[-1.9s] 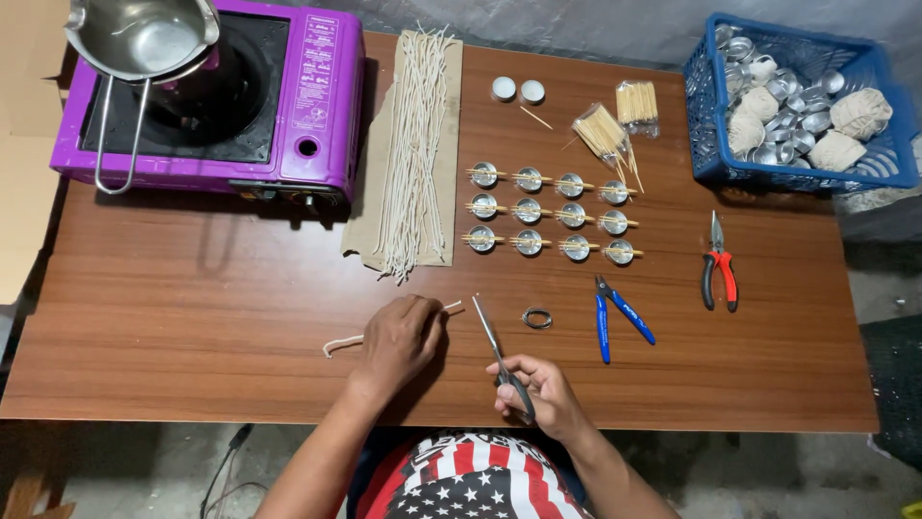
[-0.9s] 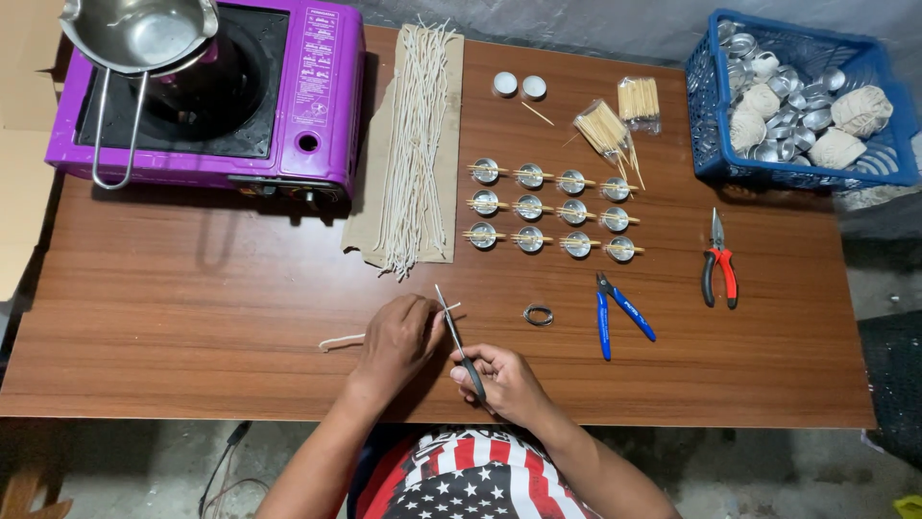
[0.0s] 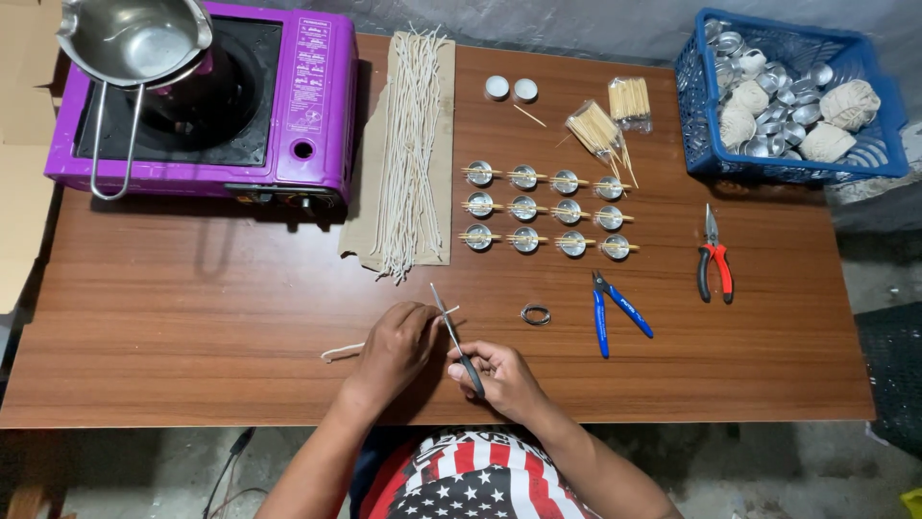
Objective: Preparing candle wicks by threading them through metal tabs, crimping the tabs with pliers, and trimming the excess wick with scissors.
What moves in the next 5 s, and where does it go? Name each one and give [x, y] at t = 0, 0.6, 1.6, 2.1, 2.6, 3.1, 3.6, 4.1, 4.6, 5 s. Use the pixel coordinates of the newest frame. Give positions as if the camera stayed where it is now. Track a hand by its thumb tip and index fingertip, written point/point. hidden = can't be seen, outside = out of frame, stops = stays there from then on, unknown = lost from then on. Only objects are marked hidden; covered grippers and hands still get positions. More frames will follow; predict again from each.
black-handled scissors: [461, 352] [461, 354] [475, 353] [707, 263] [753, 267] [748, 236] [756, 266] stops
long white wick string: [385, 333] [385, 334] [361, 325] [352, 321] stops
left hand: [439, 320]/[439, 316] [439, 320]/[441, 316] [422, 313]/[421, 306] [415, 313]/[418, 310] [435, 317]/[431, 308] stops
right hand: [450, 372]/[449, 357] [449, 375]/[450, 364] [465, 386]/[462, 352] [704, 297]/[716, 266] [757, 290]/[757, 281] [728, 243]/[728, 240] [627, 150]/[622, 152] [616, 145]/[616, 147] [619, 152]/[612, 153] [627, 161]/[622, 175]

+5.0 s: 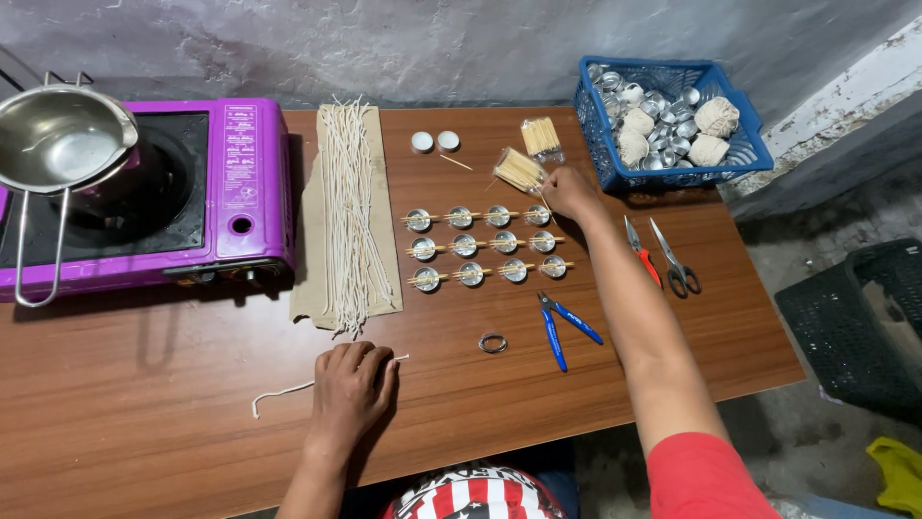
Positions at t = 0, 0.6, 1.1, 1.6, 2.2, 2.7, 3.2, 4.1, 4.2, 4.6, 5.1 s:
pair of wooden toothpicks: hidden hidden [562, 191] [518, 239] [451, 303] [448, 300] [451, 307] [444, 307] [443, 307] [443, 308] [464, 329]
left hand: [392, 362]/[388, 356] [392, 361]/[388, 356] [391, 362]/[387, 359] [448, 335]/[450, 323] [440, 299]/[437, 292] [443, 300]/[440, 295] [447, 305]/[444, 298] [435, 300]/[424, 287] [437, 301]/[424, 289] [440, 300]/[424, 284] [456, 330]/[457, 325]
right hand: [547, 189]/[545, 202] [549, 189]/[546, 186] [574, 196]/[572, 207] [527, 255]/[528, 242] [457, 315]/[456, 303] [456, 310]/[458, 300] [453, 316]/[455, 306] [454, 325]/[451, 315] [454, 319]/[450, 313] [456, 319]/[452, 314] [477, 330]/[480, 327]

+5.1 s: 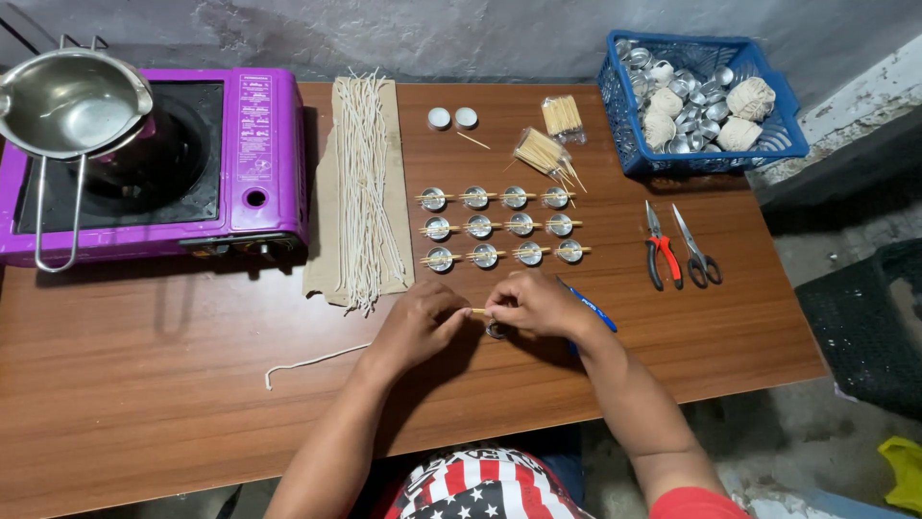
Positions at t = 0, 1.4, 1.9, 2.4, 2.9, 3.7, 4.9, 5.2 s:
small coil of metal wire: [497, 330] [509, 314] [498, 312] [490, 314] [487, 315] [493, 307] [487, 325] [493, 323]
right hand: [490, 312]/[494, 309] [513, 313]/[512, 313] [508, 314]/[509, 312] [503, 319]/[507, 312] [501, 321]/[503, 316] [499, 327]/[495, 332] [495, 320]/[494, 315] [506, 314]/[506, 307]

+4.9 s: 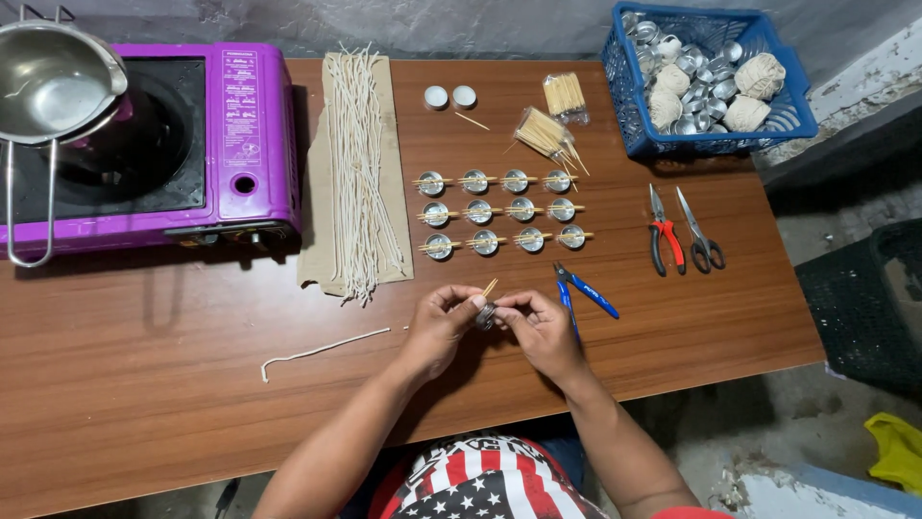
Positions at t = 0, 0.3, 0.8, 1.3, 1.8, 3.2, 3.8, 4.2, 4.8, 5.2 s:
small coil of metal wire: [488, 314] [495, 312] [506, 302] [506, 325] [510, 329] [503, 330] [495, 335] [490, 338] hidden hidden
right hand: [497, 309]/[495, 303] [508, 302]/[507, 294] [519, 295]/[519, 286] [512, 318]/[506, 313] [496, 317]/[500, 299] [491, 318]/[494, 306] [491, 319]/[492, 317] [498, 313]/[497, 312] [494, 309]/[498, 309] [491, 311]/[495, 311]

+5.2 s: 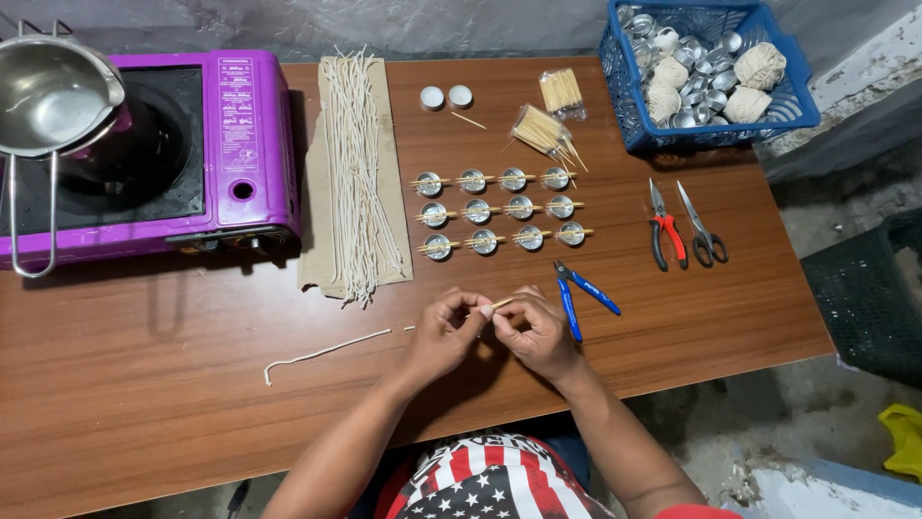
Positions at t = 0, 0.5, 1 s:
pair of wooden toothpicks: [497, 304] [504, 322] [503, 330]
left hand: [489, 311]/[490, 305] [496, 325]/[499, 322] [494, 331]/[494, 326]
right hand: [490, 312]/[495, 312] [501, 330]/[502, 332] [505, 322]/[515, 315]

